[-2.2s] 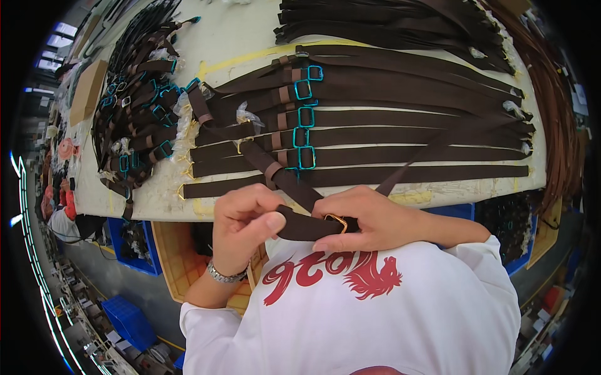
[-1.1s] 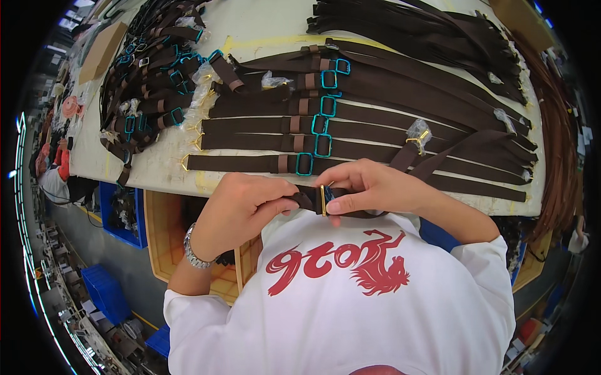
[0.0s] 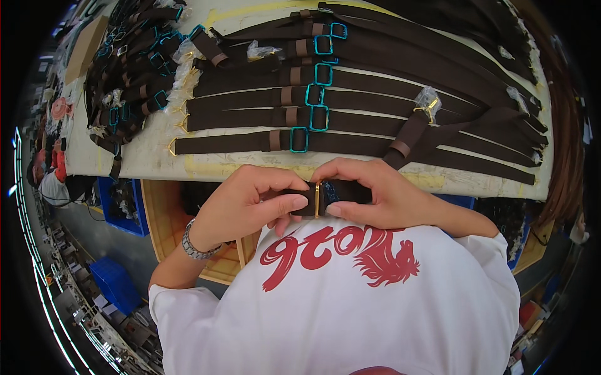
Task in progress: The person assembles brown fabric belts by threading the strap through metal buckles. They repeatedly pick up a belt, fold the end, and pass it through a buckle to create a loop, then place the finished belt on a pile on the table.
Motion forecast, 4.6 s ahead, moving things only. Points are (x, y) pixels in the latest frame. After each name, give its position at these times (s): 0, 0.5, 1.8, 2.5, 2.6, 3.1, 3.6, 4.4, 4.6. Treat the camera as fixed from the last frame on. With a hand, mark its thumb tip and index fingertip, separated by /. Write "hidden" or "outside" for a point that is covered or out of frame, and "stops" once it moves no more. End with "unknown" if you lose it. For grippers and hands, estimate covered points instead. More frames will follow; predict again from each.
brown belt with gold buckle: (319, 199) (324, 205) (322, 197) (313, 203) (305, 188) (347, 177) (369, 162) (362, 170) (362, 170)
left hand: (302, 201)/(310, 205) (310, 205)/(315, 210) (304, 179)/(315, 156) (296, 167)/(301, 172) (259, 124)/(272, 145) (350, 153)/(354, 160) (358, 175)/(357, 170) (342, 154)/(342, 156) (344, 164)/(339, 158)
right hand: (333, 210)/(319, 183) (336, 224)/(319, 188) (333, 222)/(317, 184) (335, 215)/(322, 176) (358, 185)/(348, 148) (382, 119)/(354, 99) (375, 84)/(332, 99) (349, 133)/(344, 137) (341, 140)/(341, 142)

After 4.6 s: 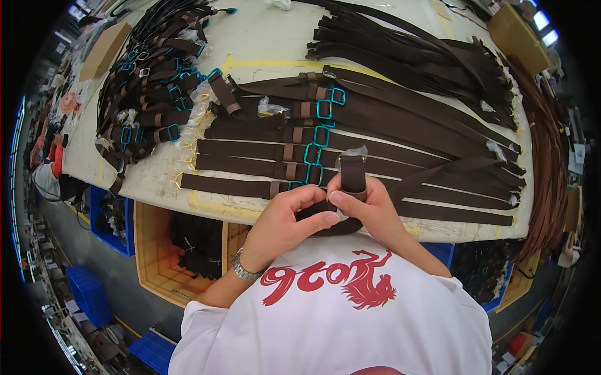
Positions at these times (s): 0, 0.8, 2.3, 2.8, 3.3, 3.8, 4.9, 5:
brown belt with gold buckle: (347, 221) (346, 214) (331, 240) (309, 223) (310, 252) (326, 269) (297, 268) (297, 273)
left hand: (333, 216)/(329, 210) (344, 200)/(345, 197) (285, 229)/(284, 211) (247, 210)/(259, 224) (262, 223)/(242, 235) (239, 233)/(233, 232) (282, 259)/(291, 246) (283, 260)/(293, 244)
right hand: (332, 196)/(331, 197) (357, 166)/(329, 174) (299, 212)/(299, 238) (311, 240)/(318, 220) (332, 258)/(341, 253) (350, 277)/(359, 267) (321, 269)/(326, 269) (319, 268)/(325, 273)

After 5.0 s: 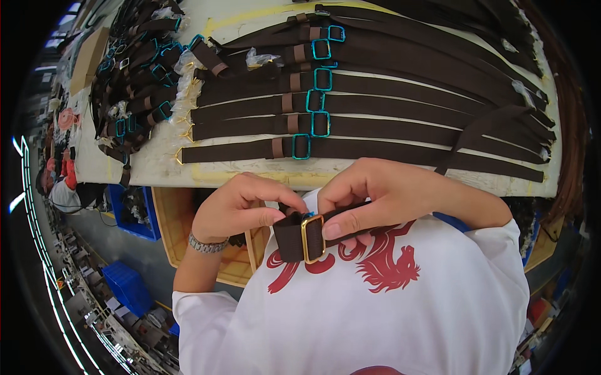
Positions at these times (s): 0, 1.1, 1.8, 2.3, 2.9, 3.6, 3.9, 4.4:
brown belt with gold buckle: (313, 238) (326, 226) (364, 214) (321, 124) (324, 96) (345, 81) (341, 68) (341, 68)
short brown strap with teal buckle: (220, 70) (220, 70) (220, 70) (220, 70) (220, 70) (220, 70) (222, 49) (233, 49)
left hand: (289, 229)/(301, 208) (307, 258)/(311, 221) (310, 232)/(307, 227) (179, 142)/(169, 152) (182, 100)/(167, 111) (221, 81)/(207, 92) (230, 68)/(228, 58) (234, 59)/(229, 58)
right hand: (327, 237)/(338, 240) (393, 226)/(415, 235) (351, 238)/(356, 239) (555, 132)/(552, 139) (573, 153)/(576, 140) (482, 87)/(478, 60) (349, 96)/(319, 84) (344, 90)/(317, 73)

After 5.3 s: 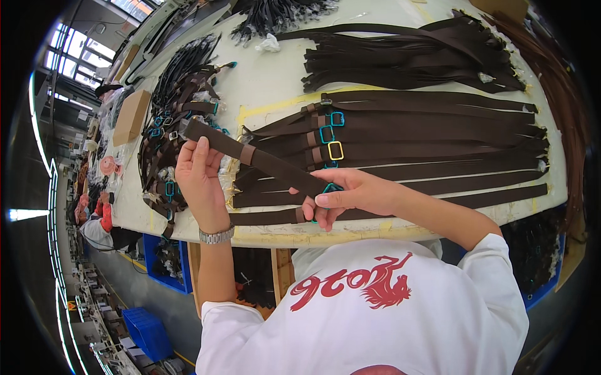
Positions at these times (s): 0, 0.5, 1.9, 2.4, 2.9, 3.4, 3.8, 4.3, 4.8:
short brown strap with teal buckle: (258, 159) (271, 175) (279, 178) (285, 184) (322, 182) (326, 185) (328, 187) (321, 186) (199, 156)
long brown strap with gold hook: (408, 33) (408, 33) (408, 33) (395, 32) (422, 218) (425, 220) (423, 214) (413, 217) (408, 204)
left hand: (200, 141)/(203, 137) (229, 167)/(232, 172) (310, 217)/(296, 185) (330, 230)/(326, 195) (373, 215)/(385, 197) (381, 227)/(390, 208) (382, 235)/(392, 210) (370, 232)/(376, 198) (167, 164)/(145, 130)
right hand: (317, 200)/(298, 197) (329, 193)/(307, 184) (350, 47)/(345, 37) (384, 27)/(383, 28) (429, 221)/(421, 221) (334, 102)/(360, 94) (337, 92)/(356, 87) (343, 83)/(344, 77) (324, 73)/(322, 69)

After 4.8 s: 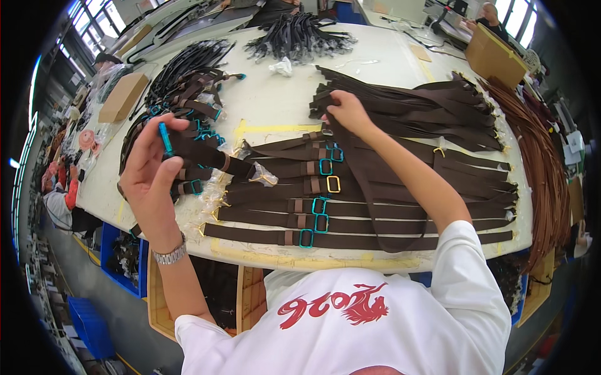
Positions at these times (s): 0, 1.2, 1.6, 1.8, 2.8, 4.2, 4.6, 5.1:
short brown strap with teal buckle: (216, 159) (292, 226) (292, 225) (300, 229) (301, 236) (309, 222) (309, 222) (303, 223)
long brown strap with gold hook: (383, 242) (350, 268) (345, 275) (347, 279) (349, 281) (354, 270) (352, 270) (346, 271)
left hand: (179, 158)/(165, 114) (325, 286)/(330, 251) (323, 284)/(327, 251) (328, 295)/(330, 258) (328, 298)/(333, 265) (333, 285)/(320, 274) (326, 282)/(315, 280) (335, 284)/(331, 256)
right hand: (327, 110)/(326, 105) (337, 261)/(343, 283) (334, 267)/(338, 291) (335, 271)/(341, 295) (337, 281)/(341, 295) (338, 272)/(329, 259) (336, 274)/(326, 258) (332, 286)/(318, 251)

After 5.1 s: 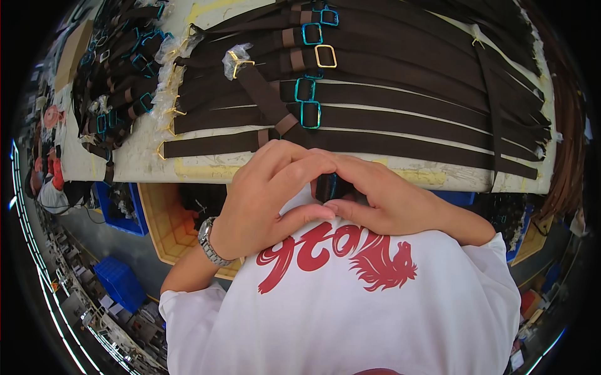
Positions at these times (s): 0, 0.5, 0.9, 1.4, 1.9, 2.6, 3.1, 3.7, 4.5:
short brown strap with teal buckle: (281, 117) (271, 118) (275, 118) (286, 135) (289, 133) (286, 133) (307, 103) (323, 88) (365, 154)
long brown strap with gold hook: (349, 189) (346, 185) (358, 180) (359, 190) (360, 198) (358, 204) (386, 187) (330, 159) (313, 171)
left hand: (334, 211)/(327, 171) (321, 216)/(330, 160) (327, 214)/(328, 164) (329, 220)/(328, 176) (333, 226)/(334, 183) (335, 232)/(335, 183) (344, 193)/(343, 184) (262, 155)/(280, 141) (273, 187)/(275, 177)
right hand: (329, 213)/(308, 160) (326, 212)/(303, 148) (347, 195)/(341, 184) (340, 197)/(336, 207) (345, 199)/(349, 216) (342, 201)/(339, 217) (362, 194)/(362, 164) (342, 167)/(324, 114) (350, 194)/(334, 161)

